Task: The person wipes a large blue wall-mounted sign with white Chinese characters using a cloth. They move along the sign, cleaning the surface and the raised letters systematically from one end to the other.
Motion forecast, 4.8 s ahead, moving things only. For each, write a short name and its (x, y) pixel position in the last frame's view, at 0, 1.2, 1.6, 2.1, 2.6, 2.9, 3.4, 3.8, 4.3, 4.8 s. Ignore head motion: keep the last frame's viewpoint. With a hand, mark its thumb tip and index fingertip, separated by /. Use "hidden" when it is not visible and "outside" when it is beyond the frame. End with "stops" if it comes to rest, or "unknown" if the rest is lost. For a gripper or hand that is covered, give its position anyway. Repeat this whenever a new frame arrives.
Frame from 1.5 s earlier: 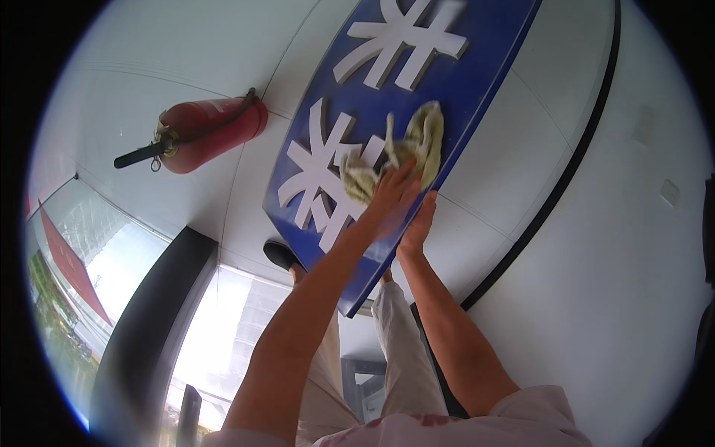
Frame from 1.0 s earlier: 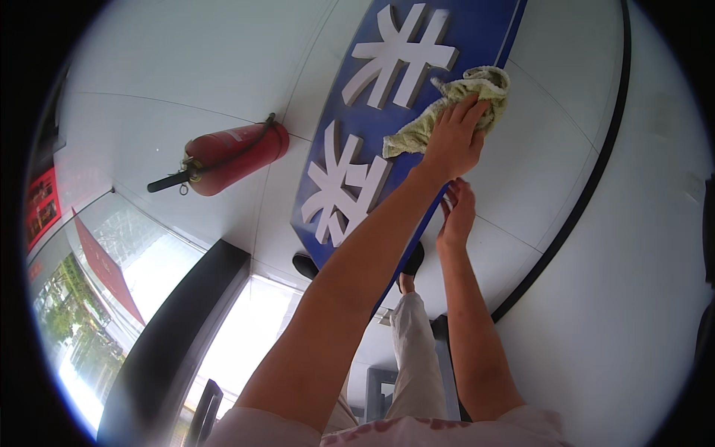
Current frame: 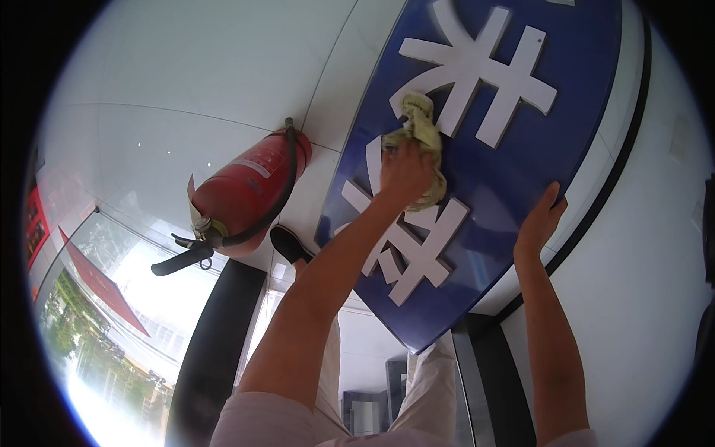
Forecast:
yellow-green cleaning cloth: (418, 143) (367, 176) (354, 170) (370, 234) (333, 192) (341, 195) (332, 203) (381, 205) (375, 162) (378, 147)
long blue sign with white characters: (475, 129) (458, 148) (460, 154) (456, 144) (454, 162) (453, 162) (452, 162) (461, 154) (467, 142) (476, 149)
left hand: (427, 167)/(418, 153) (368, 198)/(365, 194) (357, 191)/(355, 182) (375, 256)/(371, 241) (347, 213)/(341, 211) (355, 212)/(357, 217) (345, 229)/(346, 223) (391, 206)/(390, 202) (396, 185)/(387, 181) (391, 182)/(384, 176)

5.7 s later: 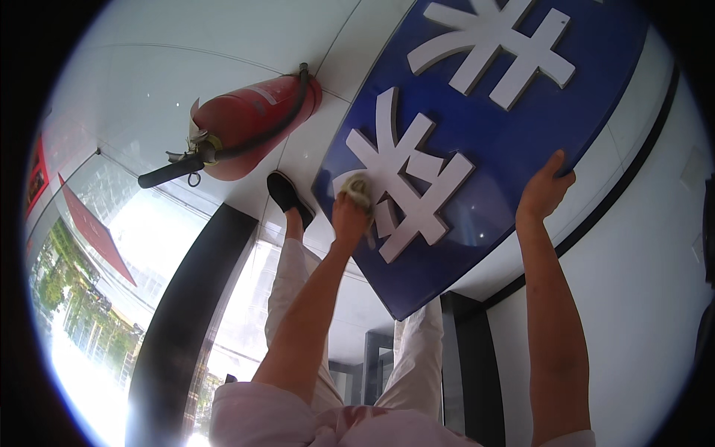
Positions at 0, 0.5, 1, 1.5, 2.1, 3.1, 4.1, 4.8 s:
yellow-green cleaning cloth: (357, 192) (432, 111) (451, 127) (433, 176) (434, 172) (430, 198) (387, 266) (358, 244)
long blue sign with white characters: (475, 106) (478, 112) (480, 108) (475, 111) (469, 116) (465, 119) (466, 110) (480, 106)
left hand: (361, 208)/(357, 193) (439, 154)/(431, 151) (462, 132)/(460, 135) (446, 222)/(441, 207) (442, 229)/(443, 205) (448, 218)/(441, 205) (391, 284)/(386, 271) (369, 258)/(361, 248)

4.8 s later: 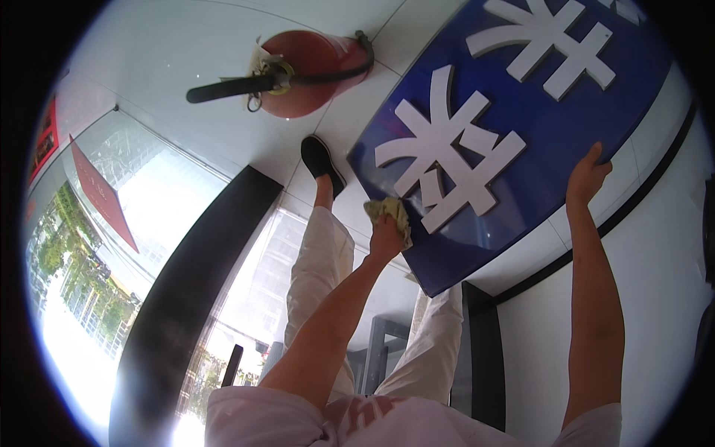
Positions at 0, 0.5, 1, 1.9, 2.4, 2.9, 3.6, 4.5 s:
yellow-green cleaning cloth: (390, 218) (259, 211) (187, 248) hidden hidden hidden hidden hidden
red fire extinguisher: (307, 72) (307, 72) (307, 72) (307, 72) (307, 72) (316, 76) (305, 97) (288, 239)
left hand: (400, 233)/(392, 222) (250, 225)/(251, 212) (177, 254)/(182, 244) unknown
right hand: (597, 142)/(600, 159) (480, 226)/(479, 215) (409, 347)/(410, 330) (276, 296)/(283, 271) (211, 195)/(211, 183) (281, 55)/(281, 87) (279, 70)/(278, 75) (276, 241)/(267, 233)

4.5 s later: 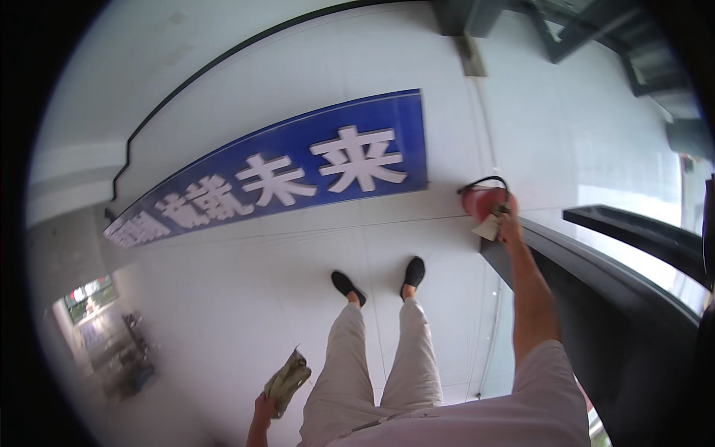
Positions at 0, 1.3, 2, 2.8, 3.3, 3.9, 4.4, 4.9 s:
yellow-green cleaning cloth: (287, 380) (283, 123) (314, 138) (284, 155) (314, 153) (283, 170) (307, 162) (283, 169)
long blue sign with white characters: (246, 187) (261, 164) (247, 169) (228, 178) (244, 172) (248, 173) (244, 171) (252, 167)
left hand: (272, 400)/(272, 393) (306, 126)/(299, 119) (320, 148)/(316, 142) (290, 163)/(282, 154) (321, 154)/(316, 150) (299, 172)/(287, 168) (311, 176)/(306, 167) (291, 178)/(285, 168)
right hand: (504, 210)/(501, 220) (368, 78)/(375, 86) (368, 82)/(376, 88) (386, 80)/(392, 76) (360, 84)/(367, 87) (362, 86)/(370, 85) (362, 86)/(369, 86) (356, 88)/(362, 88)

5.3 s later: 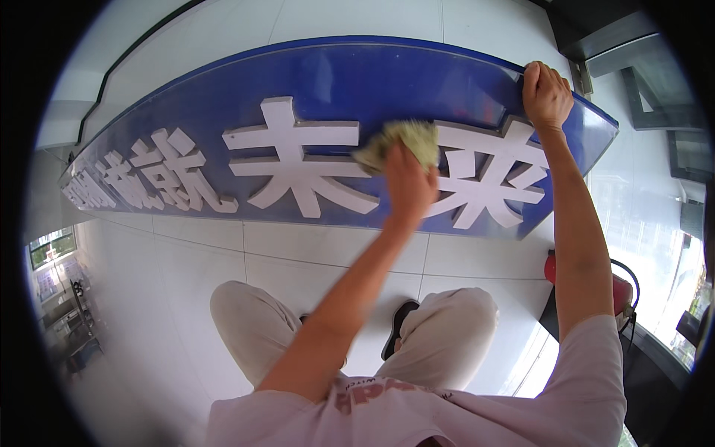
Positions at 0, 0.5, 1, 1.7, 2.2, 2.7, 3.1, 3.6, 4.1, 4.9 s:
yellow-green cleaning cloth: (402, 145) (428, 163) (284, 197) (180, 178) (285, 74) (323, 52) (357, 187) (398, 246) (436, 248) (442, 196)
long blue sign with white characters: (257, 140) (211, 142) (188, 156) (187, 150) (248, 120) (287, 89) (209, 134) (303, 164) (289, 168) (228, 159)
left hand: (430, 165)/(412, 138) (441, 172)/(439, 158) (287, 195)/(283, 187) (178, 174)/(177, 167) (315, 93)/(306, 65) (346, 66)/(315, 47) (340, 187)/(328, 187) (375, 224)/(377, 223) (424, 230)/(431, 236) (393, 174)/(410, 183)
right hand: (534, 67)/(533, 72) (549, 72)/(552, 68) (522, 69)/(528, 73) (514, 74)/(523, 79) (510, 88)/(533, 65) (639, 167)/(642, 157) (569, 123)/(581, 111) (570, 129)/(584, 115) (563, 140)/(574, 121) (542, 185)/(533, 195)

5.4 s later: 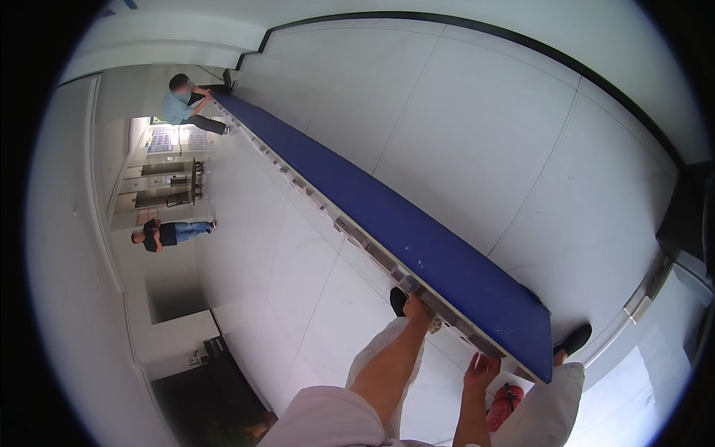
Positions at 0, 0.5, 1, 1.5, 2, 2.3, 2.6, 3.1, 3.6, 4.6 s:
yellow-green cleaning cloth: (433, 322) (434, 298) (440, 310) (435, 290) (493, 256) (500, 256) (512, 253) (521, 256) (449, 335) (566, 196)
long blue sign with white characters: (369, 212) (407, 216) (355, 181) (418, 205) (434, 182) (369, 143) (351, 134) (350, 132) (388, 142) (388, 142)
left hand: (413, 288)/(421, 288) (421, 265)/(431, 265) (426, 286)/(427, 290) (421, 254)/(435, 252) (477, 211)/(492, 211) (480, 211)/(490, 220) (502, 221)/(511, 229) (513, 233)/(515, 228) (441, 320)/(451, 306) (544, 215)/(556, 218)
right hand: (494, 357)/(495, 353) (515, 343)/(513, 343) (511, 352)/(509, 353) (527, 344)/(520, 341) (601, 308)/(586, 307) (599, 309)/(588, 303) (607, 302)/(592, 298) (612, 301)/(600, 296) (531, 397)/(529, 393) (369, 411)/(382, 408)

